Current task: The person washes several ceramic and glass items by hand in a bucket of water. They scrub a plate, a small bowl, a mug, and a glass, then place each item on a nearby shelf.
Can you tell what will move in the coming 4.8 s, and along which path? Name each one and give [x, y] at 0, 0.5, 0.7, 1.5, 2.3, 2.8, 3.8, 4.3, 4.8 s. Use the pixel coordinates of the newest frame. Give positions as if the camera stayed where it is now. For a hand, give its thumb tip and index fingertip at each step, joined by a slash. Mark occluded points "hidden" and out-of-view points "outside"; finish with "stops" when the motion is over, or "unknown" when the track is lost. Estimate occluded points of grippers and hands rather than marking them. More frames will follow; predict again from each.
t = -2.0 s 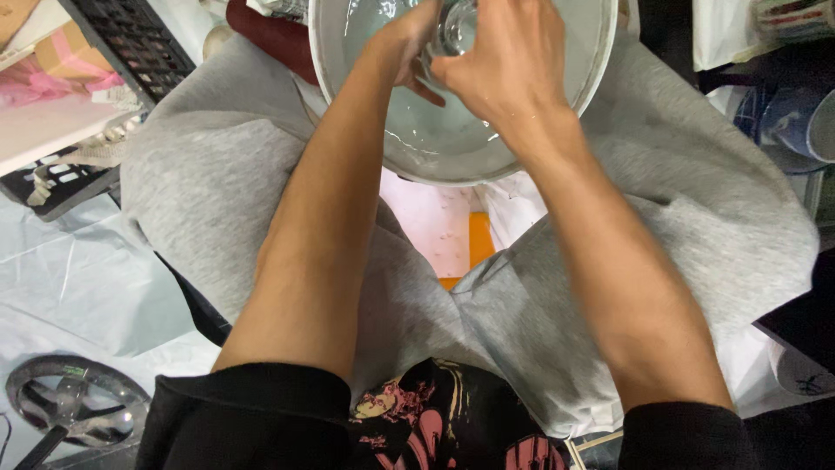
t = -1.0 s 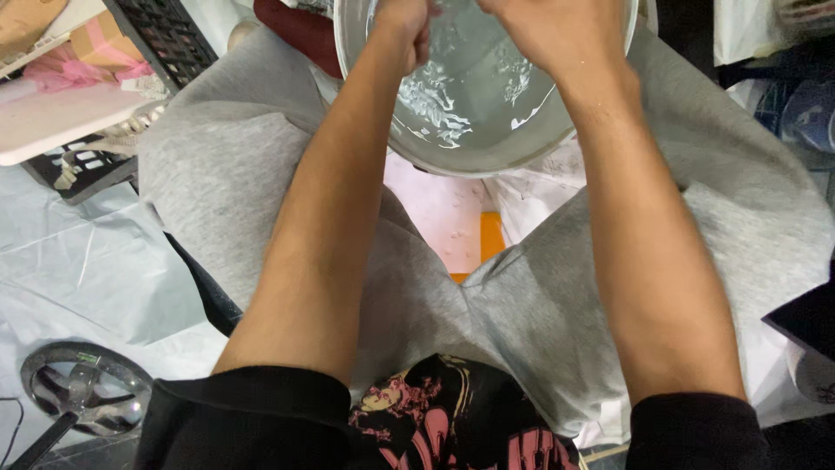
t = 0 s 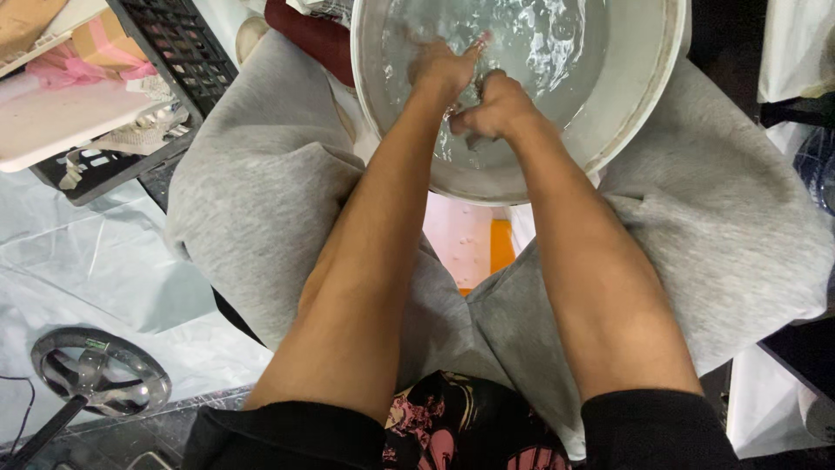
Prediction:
clear drinking glass: [470, 81] [462, 83] [459, 91] [478, 46] [527, 28] [539, 64] [535, 47] [528, 56] [542, 53]
left hand: [483, 34]/[444, 61] outside/[426, 14] outside/[421, 29] [501, 47]/[438, 3] [536, 58]/outside [519, 107]/[533, 18] [450, 9]/[444, 27] [512, 2]/[501, 27] outside/[461, 2]
right hand: [453, 126]/[481, 94] [467, 72]/[452, 86] [447, 105]/[452, 103] [450, 98]/[480, 51] [549, 57]/[555, 17] [540, 28]/[542, 6] [557, 43]/[570, 18] [547, 36]/[555, 25] [602, 20]/[592, 28]

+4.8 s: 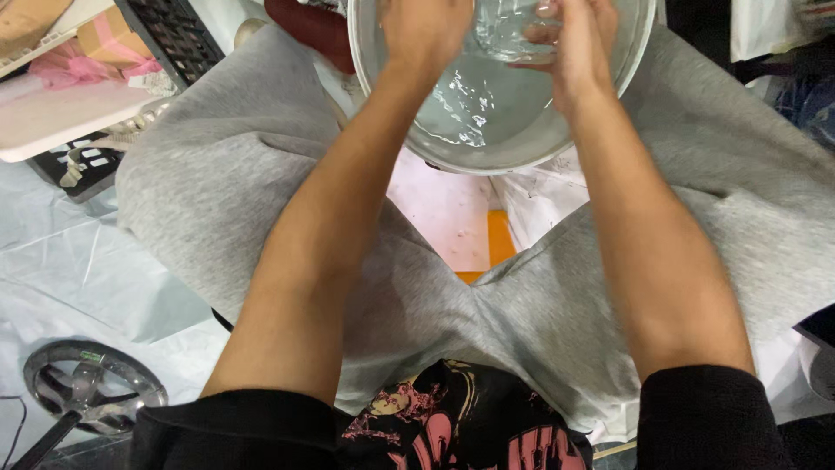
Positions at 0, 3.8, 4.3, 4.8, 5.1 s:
clear drinking glass: [509, 29] [508, 17] [502, 17] outside outside
right hand: outside [535, 5]/outside [537, 5]/outside [551, 29]/outside [534, 116]/outside

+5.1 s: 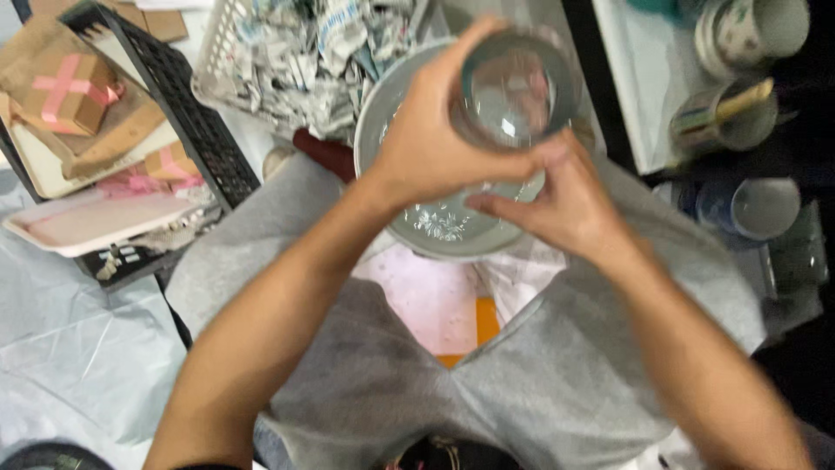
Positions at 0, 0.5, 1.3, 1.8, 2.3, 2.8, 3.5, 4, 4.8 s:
clear drinking glass: [513, 98] [520, 135] [525, 99] [549, 89] [505, 100] [502, 105] [553, 80] [547, 84] [501, 95]
left hand: [548, 157]/[531, 44] [553, 195]/[546, 77] [480, 48]/[490, 40] [444, 55]/[448, 107] [417, 94]/[464, 155] [410, 92]/[446, 154] [412, 92]/[457, 147] [409, 94]/[445, 150] [386, 91]/[415, 142]
right hand: [467, 206]/[476, 135] [477, 183]/[504, 103] [462, 127]/[503, 92] [485, 109]/[532, 79] [462, 126]/[506, 79] [466, 131]/[505, 77] [483, 111]/[524, 68] [486, 103]/[542, 61] [471, 111]/[531, 66]

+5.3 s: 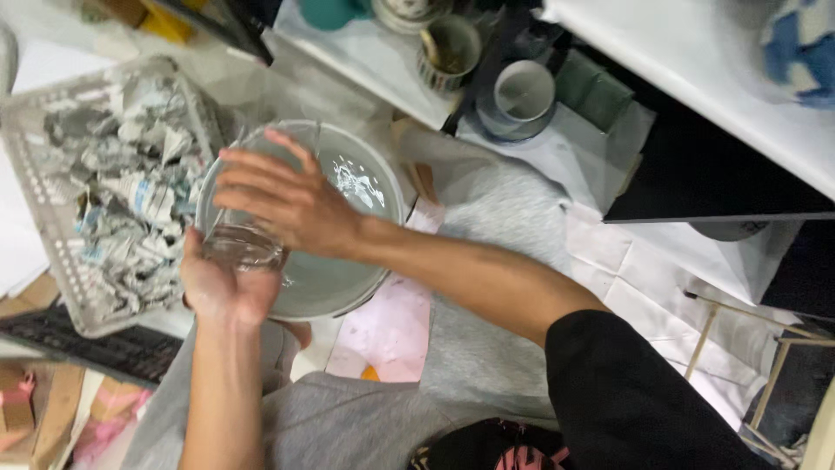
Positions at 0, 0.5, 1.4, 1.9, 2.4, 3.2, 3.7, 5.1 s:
clear drinking glass: [248, 232] [260, 245] outside outside outside hidden hidden hidden
clear drinking glass: [297, 143] [297, 143] [297, 143] [297, 143] [297, 143] [297, 143] [297, 143] [329, 148]
left hand: [185, 228]/[234, 194] [181, 214]/[225, 187] [790, 318]/[788, 283] [648, 230]/[657, 209] [609, 226]/[639, 174] [653, 235]/[675, 218] [266, 135]/[265, 117] [332, 154]/[327, 159]
right hand: [249, 223]/[223, 183] [245, 258]/[225, 214] outside unknown

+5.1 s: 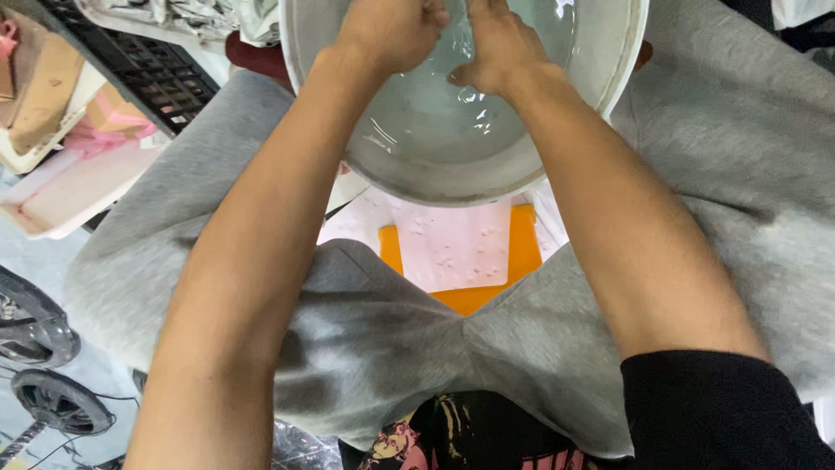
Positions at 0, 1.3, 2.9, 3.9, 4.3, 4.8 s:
clear drinking glass: [457, 39] [450, 160] [329, 243] [409, 143] [404, 124] [417, 125]
left hand: [441, 18]/[431, 19] [518, 60]/[486, 26] unknown
right hand: [456, 82]/outside [466, 141]/[487, 72] [442, 192]/[386, 136] [406, 134]/[450, 66] [407, 138]/[475, 28] [433, 139]/[500, 22]

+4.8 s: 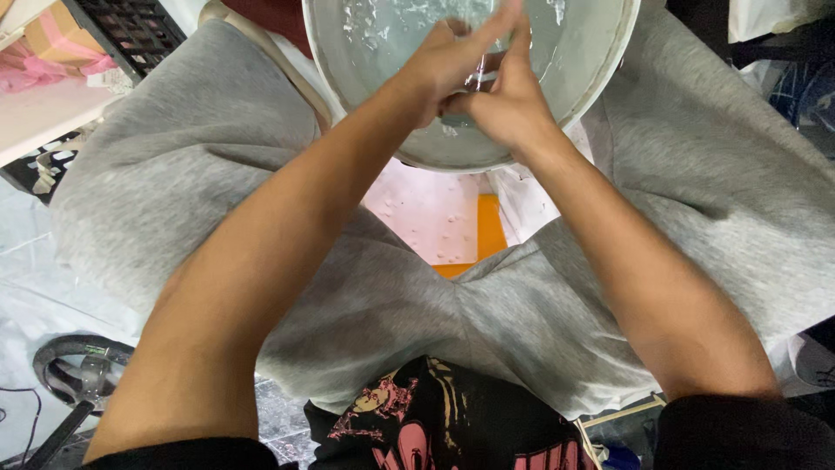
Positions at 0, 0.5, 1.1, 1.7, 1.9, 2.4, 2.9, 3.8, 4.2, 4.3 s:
clear drinking glass: [472, 68] [462, 63] [451, 70] [443, 71] [442, 70] [440, 84] [423, 78] [454, 73] [479, 97] [487, 89]
left hand: [502, 7]/[462, 21] [502, 34]/[450, 33] [450, 57]/[417, 6] [436, 89]/[411, 18] [441, 91]/[405, 21] [478, 66]/[440, 63] [484, 68]/[442, 40] [529, 47]/[513, 51] outside/[535, 32] outside/[534, 31]
right hand: [449, 109]/[522, 11] [444, 98]/[479, 35] [435, 109]/[447, 63] [435, 117]/[440, 79] [435, 116]/[440, 83] [495, 76]/[486, 59] [539, 28]/[537, 13] outside outside outside

